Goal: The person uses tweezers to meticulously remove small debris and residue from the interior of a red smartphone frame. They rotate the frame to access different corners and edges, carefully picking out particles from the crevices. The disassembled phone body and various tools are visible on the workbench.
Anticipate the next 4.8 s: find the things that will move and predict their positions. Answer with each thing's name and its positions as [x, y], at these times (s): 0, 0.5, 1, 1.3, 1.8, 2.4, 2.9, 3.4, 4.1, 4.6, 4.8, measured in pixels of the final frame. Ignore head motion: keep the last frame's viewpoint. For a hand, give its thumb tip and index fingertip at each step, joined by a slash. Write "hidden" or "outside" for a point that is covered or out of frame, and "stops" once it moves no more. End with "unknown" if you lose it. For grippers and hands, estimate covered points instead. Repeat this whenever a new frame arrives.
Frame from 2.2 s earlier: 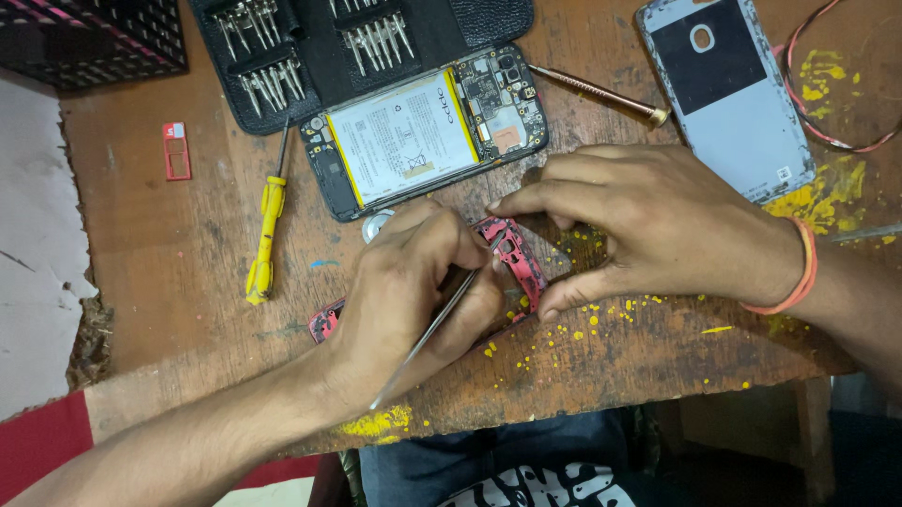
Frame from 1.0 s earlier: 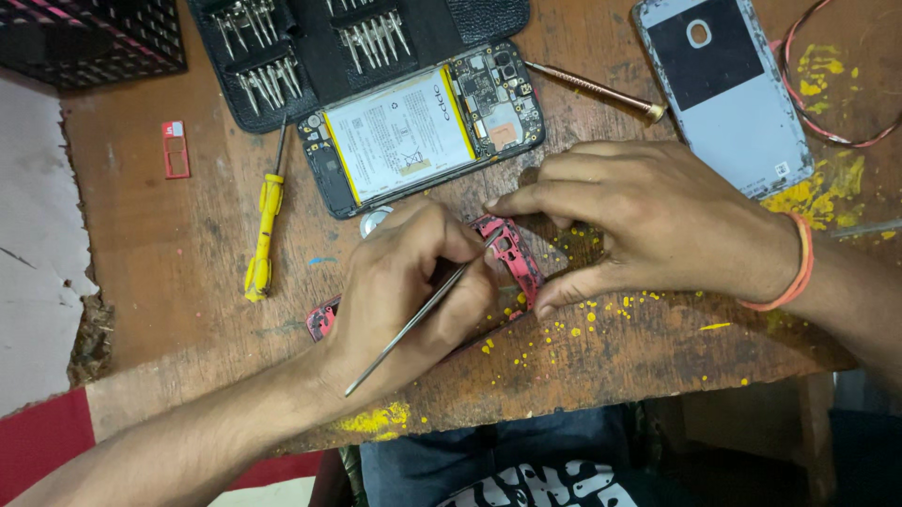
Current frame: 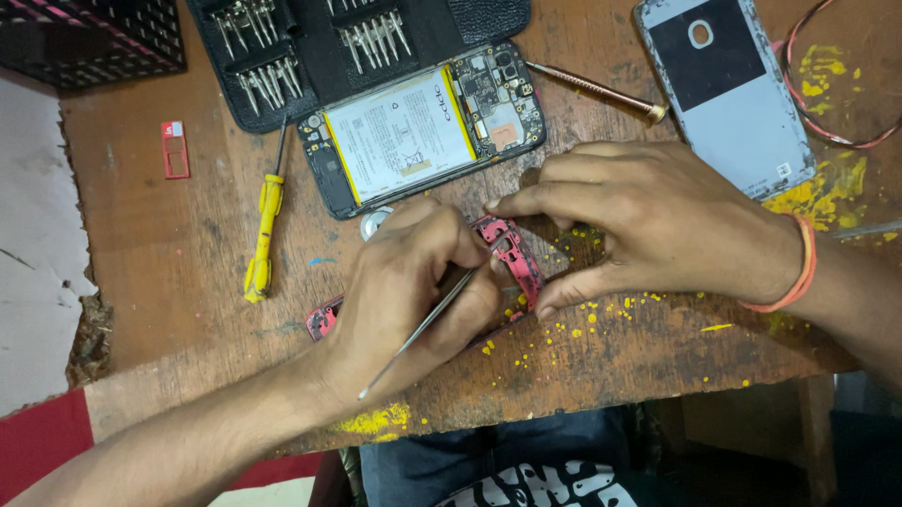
metal tweezers: [426, 324] [420, 316] [426, 313] [415, 314] [423, 324] [415, 323] [427, 330] [427, 326] [415, 310] [422, 291] [417, 289]
left hand: [485, 282]/[462, 271] [484, 275]/[461, 266] [483, 278]/[463, 266] [480, 281]/[457, 273] [485, 281]/[464, 266] [486, 277]/[463, 268] [492, 285]/[465, 271] [489, 283]/[462, 272] [477, 261]/[456, 254] [481, 251]/[458, 240] [478, 243]/[452, 235]
right hand: [552, 318]/[512, 207] [552, 319]/[513, 207] [551, 321]/[512, 212] [551, 322]/[515, 213] [553, 319]/[515, 212] [552, 323]/[513, 214] [551, 320]/[509, 209] [552, 323]/[507, 210] [533, 250]/[535, 215] [556, 231]/[531, 198] [559, 231]/[549, 206]

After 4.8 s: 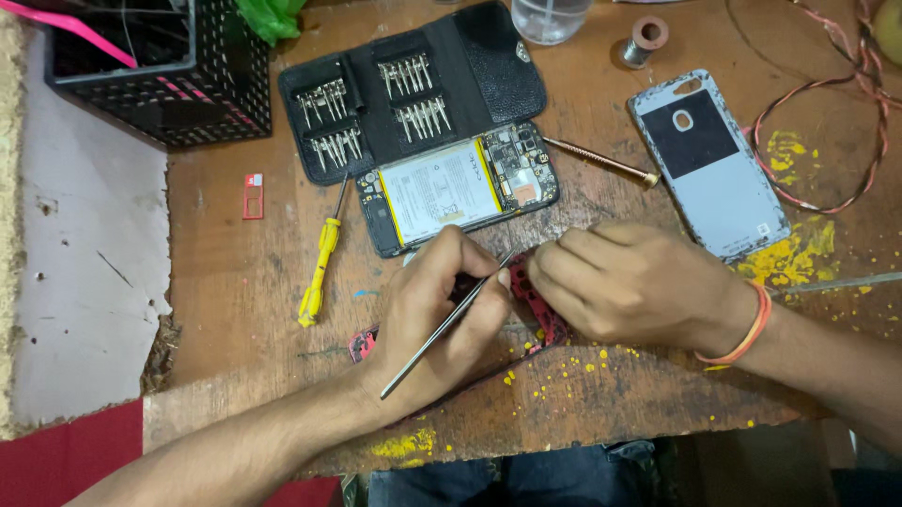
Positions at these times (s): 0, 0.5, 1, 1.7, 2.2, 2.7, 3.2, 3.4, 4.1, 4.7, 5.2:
metal tweezers: [448, 323] [451, 327] [450, 331] [441, 319] [430, 336] [396, 313] [454, 377] [457, 370] [458, 399] [453, 378] [454, 377]
left hand: [500, 286]/[479, 280] [503, 291]/[481, 285] [501, 302]/[478, 290] [501, 284]/[473, 282] [499, 294]/[469, 280] [468, 277]/[437, 270] [517, 349]/[499, 334] [507, 344]/[496, 317] [518, 365]/[494, 351] [509, 363]/[494, 346] [509, 363]/[495, 343]
right hand: [567, 283]/[558, 262] [566, 297]/[543, 263] [553, 287]/[542, 252] [570, 241]/[574, 220] [557, 256]/[565, 239] [550, 286]/[549, 265] [565, 367]/[521, 264] [560, 370]/[521, 258] [561, 362]/[521, 253] stops

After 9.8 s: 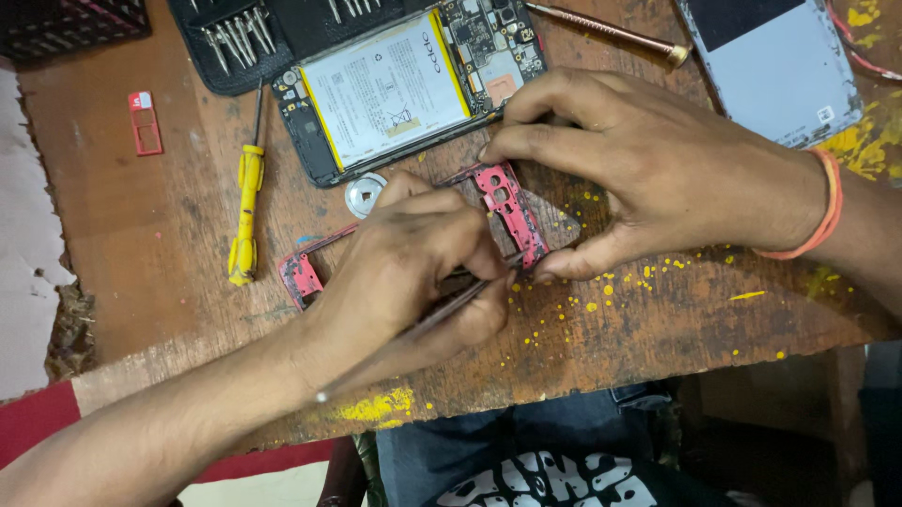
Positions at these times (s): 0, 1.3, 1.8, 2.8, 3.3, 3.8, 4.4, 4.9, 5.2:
metal tweezers: [423, 325] [429, 322] [431, 320] [429, 322] [428, 319] [426, 315] [434, 321] [439, 338] [440, 319]
red smartphone frame: [510, 215] [515, 221] [513, 221] [509, 222] [508, 224] [509, 224] [511, 230] [523, 229] [523, 233]
left hand: [494, 296]/[475, 286] [504, 289]/[482, 282] [506, 298]/[487, 289] [501, 293]/[486, 287] [500, 290]/[482, 282] [495, 289]/[480, 280] [502, 294]/[485, 276] [523, 301]/[497, 283] [521, 298]/[489, 290]
right hand: [560, 280]/[503, 151] [557, 287]/[499, 156] [559, 288]/[503, 157] [560, 288]/[502, 158] [554, 285]/[498, 162] [558, 284]/[505, 162] [552, 284]/[497, 158] [572, 292]/[507, 164] [573, 291]/[511, 169]

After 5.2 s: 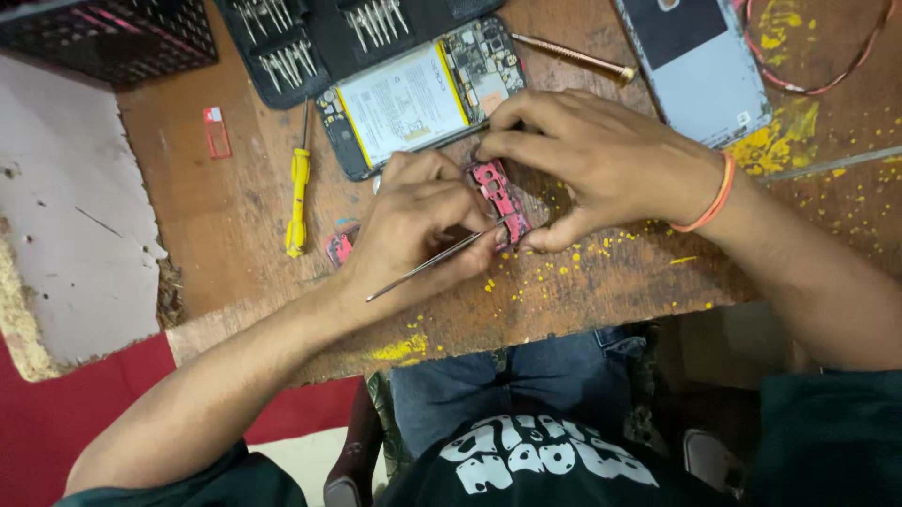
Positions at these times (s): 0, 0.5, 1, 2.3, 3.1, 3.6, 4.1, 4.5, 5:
left hand: [496, 244]/[473, 237] [494, 243]/[477, 235] [493, 244]/[477, 242] [493, 240]/[473, 236] [493, 251]/[478, 243] [493, 254]/[481, 246] [492, 263]/[479, 250] [493, 250]/[478, 244] [493, 253]/[481, 245]

